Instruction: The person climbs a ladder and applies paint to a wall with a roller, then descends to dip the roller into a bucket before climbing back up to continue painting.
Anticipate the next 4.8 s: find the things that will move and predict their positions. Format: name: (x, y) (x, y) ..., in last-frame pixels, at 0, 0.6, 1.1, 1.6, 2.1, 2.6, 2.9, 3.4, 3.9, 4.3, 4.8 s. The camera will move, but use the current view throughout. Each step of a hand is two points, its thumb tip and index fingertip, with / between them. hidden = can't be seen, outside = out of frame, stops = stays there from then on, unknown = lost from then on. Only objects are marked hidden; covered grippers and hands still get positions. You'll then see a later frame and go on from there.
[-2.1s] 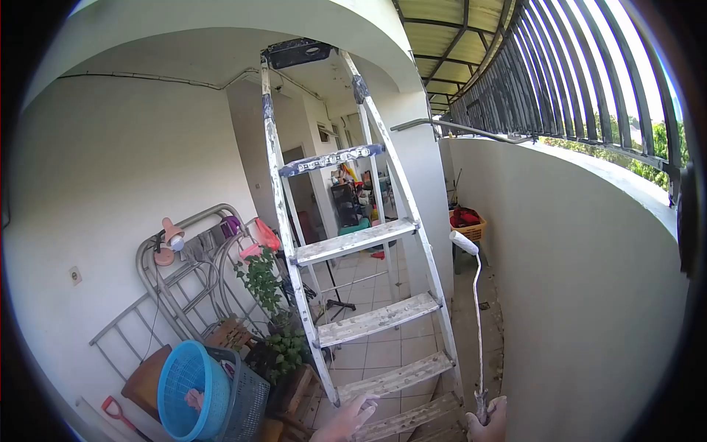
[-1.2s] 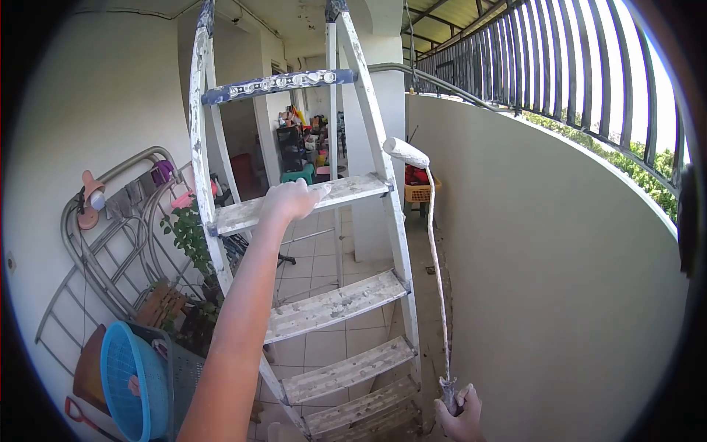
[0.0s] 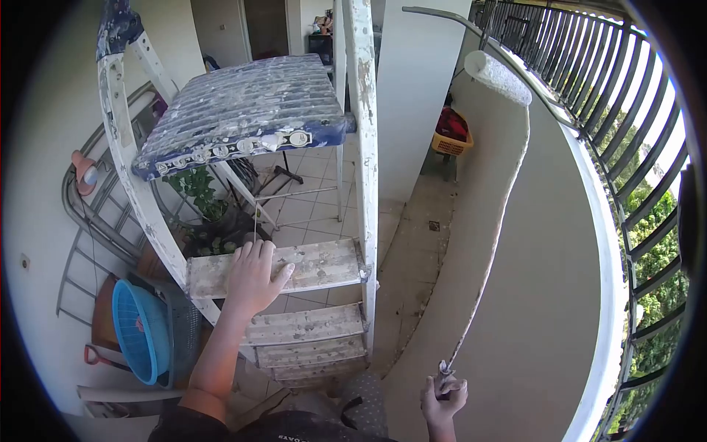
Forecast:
long-handled paint roller: (499, 227) (498, 159) (572, 22) (580, 121) (609, 183) (607, 195) (616, 206) (621, 240) (618, 242) (623, 223) (598, 217)
left hand: (289, 266)/(272, 254) (293, 262)/(270, 254) (293, 262)/(269, 249) outside (381, 20)/(365, 36) (377, 21)/(366, 32) (377, 18)/(373, 37) (378, 16)/(376, 39) (381, 14)/(377, 39) (378, 16)/(376, 38) (376, 23)/(372, 39)
right hand: (427, 381)/(444, 388) (453, 367)/(473, 364) (523, 315)/(545, 270) (497, 363)/(510, 342) (570, 343)/(558, 361) (589, 315)/(584, 333) (591, 311)/(584, 328) (594, 310)/(586, 328) (594, 314)/(587, 331) (601, 317)/(598, 337) (588, 323)/(592, 339)

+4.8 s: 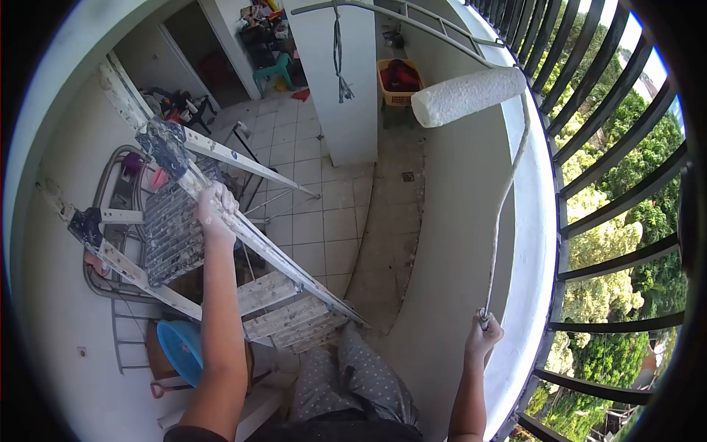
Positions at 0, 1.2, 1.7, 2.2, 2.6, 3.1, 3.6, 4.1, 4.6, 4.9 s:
long-handled paint roller: (499, 210) (392, 182) (120, 288) hidden hidden hidden hidden hidden hidden hidden
left hand: (212, 185)/(217, 194) (222, 185)/(230, 193) (236, 191)/(241, 194) (238, 191)/(238, 185) (239, 190)/(239, 185) (239, 189)/(236, 184) (239, 191)/(235, 184) (239, 192)/(237, 186) (238, 192)/(238, 186) (233, 192)/(236, 187)
right hand: (481, 314)/(483, 329) (409, 365)/(415, 351) (362, 434)/(350, 436) outside unknown

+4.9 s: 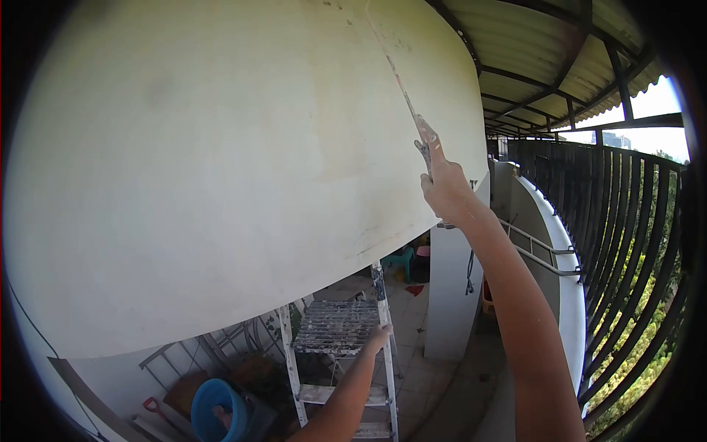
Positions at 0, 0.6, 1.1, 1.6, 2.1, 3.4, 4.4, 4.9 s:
long-handled paint roller: (401, 86) (397, 87) (397, 49) (431, 168) (440, 289) (451, 285) (453, 330) (453, 280)
right hand: (429, 175)/(430, 124) (419, 175)/(419, 124) (422, 123)/(417, 74) (461, 280)/(463, 224) (483, 390)/(481, 355) (474, 374)/(487, 346) (480, 394)/(495, 409) (484, 349)/(496, 371)

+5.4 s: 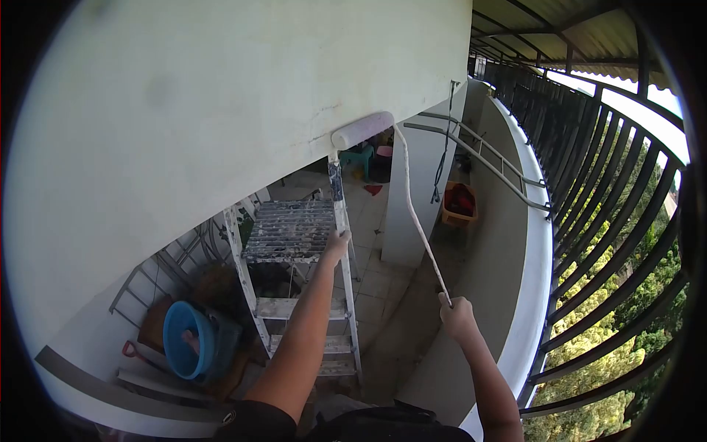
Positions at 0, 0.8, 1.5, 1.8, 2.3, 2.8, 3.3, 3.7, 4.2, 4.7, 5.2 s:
long-handled paint roller: (419, 227) (413, 194) (409, 207) (423, 139) (441, 157) (414, 244) (444, 168) (434, 209) (428, 222) (428, 225) (468, 169)
right hand: (442, 297)/(449, 317) (430, 266)/(432, 286) (423, 278)/(424, 293) (429, 214)/(430, 229) (471, 274)/(473, 241) (451, 336)/(448, 310) (490, 286)/(486, 290) (483, 312)/(477, 308) (486, 338)/(479, 331) (487, 349)/(482, 314) (538, 290)/(532, 266)

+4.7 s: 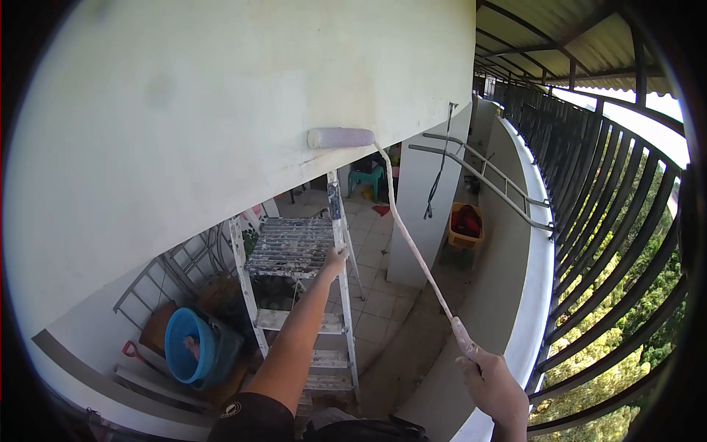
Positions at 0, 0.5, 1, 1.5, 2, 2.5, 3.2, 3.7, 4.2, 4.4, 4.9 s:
long-handled paint roller: (411, 243) (445, 189) (476, 126) (508, 44) outside outside (445, 128) (396, 276) (386, 274) (384, 265) (378, 276)
right hand: (466, 364)/(462, 329) (515, 307)/(510, 282) (542, 243)/(542, 227) (576, 147)/(562, 100) (572, 33)/outside unknown

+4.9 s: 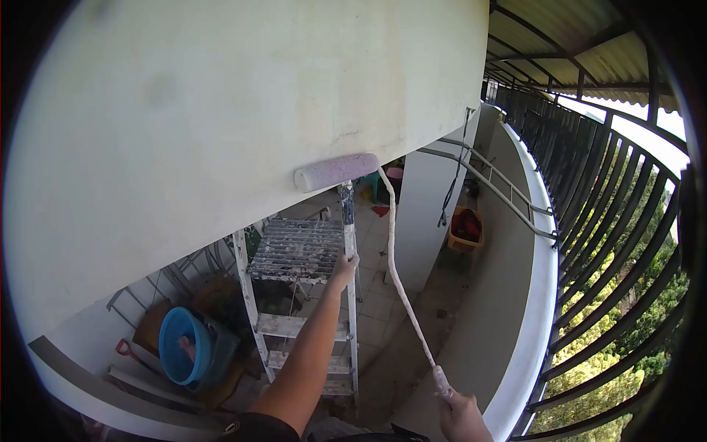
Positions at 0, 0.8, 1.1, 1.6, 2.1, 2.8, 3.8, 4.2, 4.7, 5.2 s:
long-handled paint roller: (400, 290) (399, 272) (403, 278) (395, 278) (404, 283) (394, 254) (394, 238) (390, 255) (400, 214) (346, 298)
left hand: (357, 256)/(353, 250) (358, 257)/(353, 252) (351, 263)/(348, 259) (377, 242)/(407, 260) (394, 261)/(413, 295) (384, 218)/(401, 255) (396, 205)/(405, 242) (389, 225)/(399, 257) (400, 162)/(410, 198) (315, 259)/(331, 277)
right hand: (441, 397)/(437, 382) (423, 383)/(432, 345) (427, 387)/(437, 349) (422, 386)/(428, 349) (434, 405)/(435, 405) (410, 381)/(423, 393) (411, 367)/(421, 379) (403, 375)/(412, 385) (409, 350)/(420, 364) (416, 366)/(426, 371)

